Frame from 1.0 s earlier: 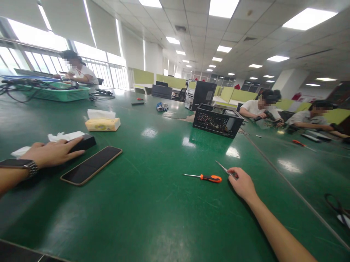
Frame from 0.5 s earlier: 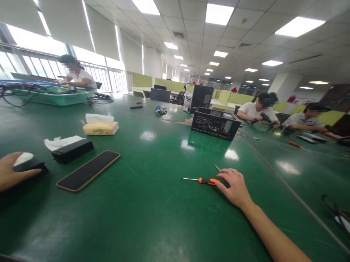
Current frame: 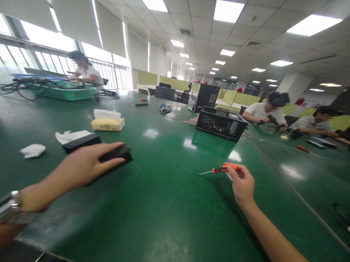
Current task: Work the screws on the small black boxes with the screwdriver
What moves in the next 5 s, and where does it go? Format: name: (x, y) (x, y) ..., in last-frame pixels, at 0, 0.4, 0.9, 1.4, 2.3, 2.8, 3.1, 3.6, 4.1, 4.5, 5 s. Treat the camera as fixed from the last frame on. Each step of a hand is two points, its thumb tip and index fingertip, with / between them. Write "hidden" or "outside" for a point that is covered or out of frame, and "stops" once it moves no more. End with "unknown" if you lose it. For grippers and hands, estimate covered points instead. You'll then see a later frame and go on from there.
orange and black screwdriver: (220, 170) (229, 161) (221, 174) (222, 166) (220, 170) (217, 174) (219, 173) (219, 174) (217, 176) (215, 177) (216, 174)
right hand: (229, 166)/(228, 165) (242, 138)/(244, 150) (224, 148)/(232, 163) (224, 147)/(225, 154) (223, 145)/(223, 158) (220, 150)/(217, 161) (219, 149)/(220, 160) (218, 149)/(216, 158) (207, 165)/(215, 177) (202, 174)/(212, 183) (208, 165)/(215, 176)

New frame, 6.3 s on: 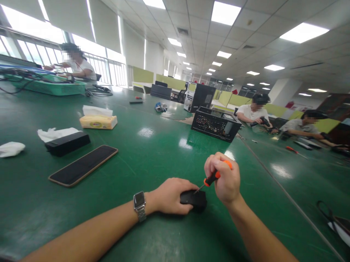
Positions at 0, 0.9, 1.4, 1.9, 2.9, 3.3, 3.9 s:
orange and black screwdriver: (211, 178) (205, 186) (203, 186) (197, 187) (204, 185) (203, 180) (199, 183)
right hand: (213, 160)/(214, 174) (204, 166)/(205, 185) (193, 180)/(198, 182) (191, 189)/(192, 177) (203, 169)/(198, 169) (208, 166)/(202, 170) (204, 168)/(201, 170)

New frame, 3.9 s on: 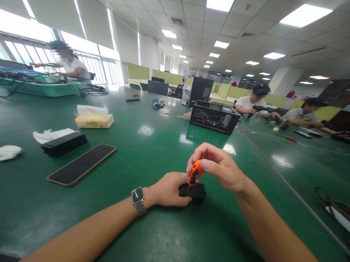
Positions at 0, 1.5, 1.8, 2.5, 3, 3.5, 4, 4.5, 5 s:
small black box: (190, 192) (183, 182) stops
orange and black screwdriver: (194, 175) (205, 173) stops
thin clear-handled screwdriver: hidden (222, 167) (222, 160) (213, 177) (216, 180) (217, 176) (217, 177) (214, 175) (213, 179)
left hand: (189, 200)/(196, 189) (184, 189)/(186, 178) (184, 189)/(186, 178) (184, 185)/(185, 175) (185, 188)/(186, 177) stops
right hand: (199, 161)/(196, 162) (217, 166)/(221, 164) (225, 165)/(223, 165) (211, 176)/(212, 179) (220, 173)/(220, 172) (220, 169)/(222, 166) (220, 174)/(225, 173) (216, 175)/(219, 167) (216, 176)/(218, 183)

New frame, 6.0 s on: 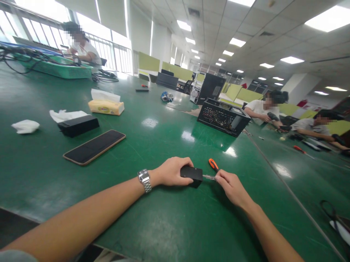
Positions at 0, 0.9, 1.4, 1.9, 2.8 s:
left hand: (192, 181)/(193, 170) (186, 184)/(194, 163) (179, 178)/(180, 168) (179, 178)/(179, 169) (186, 179)/(192, 164)
right hand: (217, 175)/(219, 184) (207, 178)/(206, 180) (203, 180)/(203, 182) stops

